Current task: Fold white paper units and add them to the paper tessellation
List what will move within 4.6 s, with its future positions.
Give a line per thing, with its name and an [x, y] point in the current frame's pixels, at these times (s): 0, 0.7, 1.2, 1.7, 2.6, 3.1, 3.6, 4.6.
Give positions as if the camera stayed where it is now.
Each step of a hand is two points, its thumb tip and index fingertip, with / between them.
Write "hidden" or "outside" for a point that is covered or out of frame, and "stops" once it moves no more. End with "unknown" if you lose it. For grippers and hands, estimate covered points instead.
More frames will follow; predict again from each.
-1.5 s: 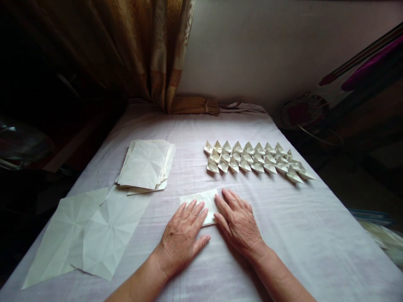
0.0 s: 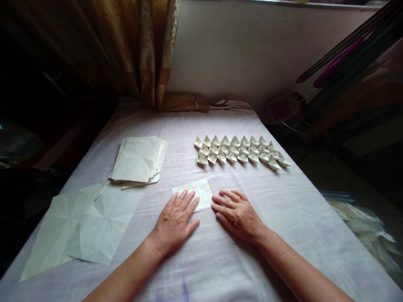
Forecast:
small folded white paper: [193, 196] [193, 198] [191, 200] [190, 199] [193, 198] [193, 199] [193, 197] [195, 211]
left hand: [196, 220]/[200, 200] [179, 233]/[189, 214] [174, 240]/[183, 219] [171, 237]/[182, 220] [199, 216]/[196, 212] [197, 210]/[200, 214] [202, 208]/[203, 212] [184, 223]/[188, 222]
right hand: [219, 213]/[210, 208] [219, 213]/[211, 208] [193, 218]/[186, 201] [201, 203]/[196, 186] [210, 198]/[205, 185] [210, 200]/[205, 188] [212, 199]/[205, 189] [212, 215]/[200, 215]

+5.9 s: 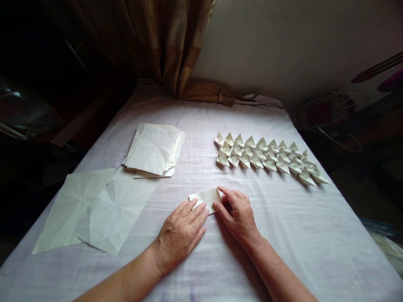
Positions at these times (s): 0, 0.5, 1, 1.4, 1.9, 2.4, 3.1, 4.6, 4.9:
left hand: [204, 227]/[210, 211] [203, 226]/[210, 212] [204, 227]/[210, 212] [202, 228]/[210, 214] [189, 232]/[200, 219] [185, 232]/[199, 218] [182, 231]/[195, 213] [198, 210]/[196, 204] [199, 209]/[198, 209]
right hand: [219, 200]/[217, 190] [217, 200]/[217, 190] [218, 199]/[219, 190] [213, 207]/[215, 204] [222, 207]/[223, 206] [222, 207]/[223, 206] [221, 226]/[214, 210] [200, 213]/[202, 211] [207, 211]/[207, 214]

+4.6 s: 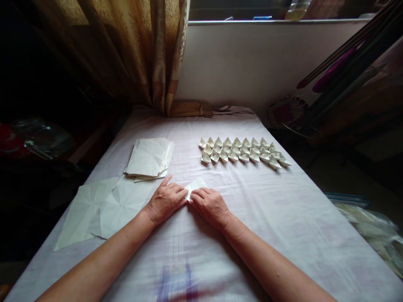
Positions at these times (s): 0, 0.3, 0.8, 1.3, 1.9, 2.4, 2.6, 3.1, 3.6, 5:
small folded white paper: [195, 190] [196, 189] [199, 200] [199, 195] [199, 195] [198, 194] [198, 195] [199, 195] [199, 194] [200, 197]
left hand: [187, 199]/[186, 195] [188, 197]/[188, 199] [189, 205]/[194, 205] [190, 199]/[192, 200] [192, 198]/[195, 190] [195, 201]/[201, 195] [195, 200]/[201, 195] [195, 200]/[201, 194] [195, 200]/[200, 190] [193, 198]/[192, 204]
right hand: [189, 202]/[192, 201] [195, 199]/[195, 202] [209, 207]/[203, 207] [208, 197]/[209, 200] [207, 193]/[206, 190] [206, 195]/[208, 201] [206, 195]/[208, 201] [206, 196]/[207, 201] [211, 198]/[209, 193] [208, 197]/[209, 203]

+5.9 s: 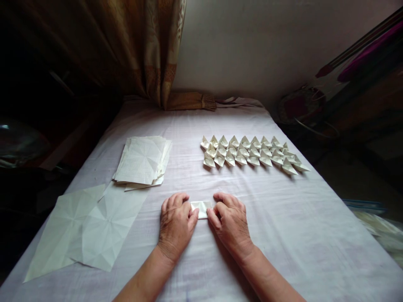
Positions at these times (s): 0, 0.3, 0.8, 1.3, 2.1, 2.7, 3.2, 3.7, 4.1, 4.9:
small folded white paper: [201, 210] [201, 209] [199, 209] [200, 210] [200, 210] [200, 211] [200, 209] [201, 210] [201, 210] [193, 196]
left hand: [194, 209]/[191, 216] [195, 210]/[195, 207] [196, 235]/[205, 216] [189, 233]/[200, 221] [189, 231]/[200, 220] [189, 230]/[200, 221] [187, 230]/[198, 220] [203, 238]/[206, 211] [195, 244]/[198, 220] [184, 201]/[189, 203]
right hand: [211, 207]/[213, 215] [210, 208]/[208, 205] [209, 211]/[208, 206] [210, 218]/[205, 203] [207, 251]/[199, 218] [201, 241]/[196, 211] [210, 234]/[207, 207] [209, 232]/[206, 207] [212, 215]/[210, 200] [205, 205]/[200, 204]

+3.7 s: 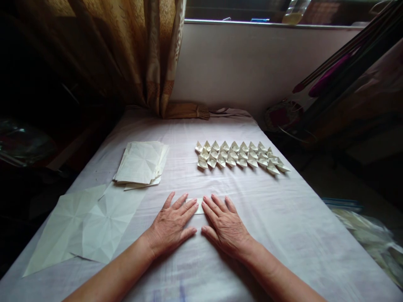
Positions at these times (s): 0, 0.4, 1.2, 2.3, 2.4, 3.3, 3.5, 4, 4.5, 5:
small folded white paper: [195, 206] [195, 206] [188, 193] stops
left hand: [197, 231]/[200, 207] [190, 236]/[193, 215] [180, 197]/[185, 199] [185, 206]/[185, 209] [186, 206]/[186, 208] [183, 202]/[183, 199] stops
right hand: [202, 226]/[200, 204] [205, 211]/[203, 198] [199, 200]/[194, 201] [199, 202]/[195, 203] [199, 202]/[194, 201] [193, 201]/[195, 206] [194, 200]/[196, 205] [194, 200]/[196, 205] [191, 200]/[195, 203] [189, 202]/[194, 203]

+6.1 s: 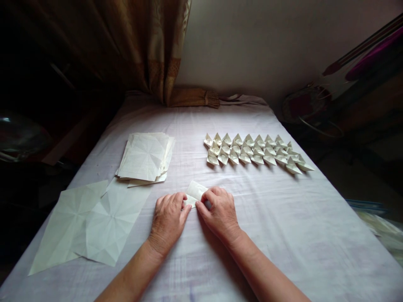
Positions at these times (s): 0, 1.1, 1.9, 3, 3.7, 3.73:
small folded white paper: [195, 194] [192, 197] [196, 199] [183, 205] stops
left hand: [188, 205]/[187, 203] [179, 210]/[180, 208] [187, 207]/[193, 206] [183, 223]/[192, 218] stops
right hand: [199, 202]/[203, 204] [202, 201]/[203, 204] [207, 205]/[199, 204] [193, 203]/[195, 206] stops

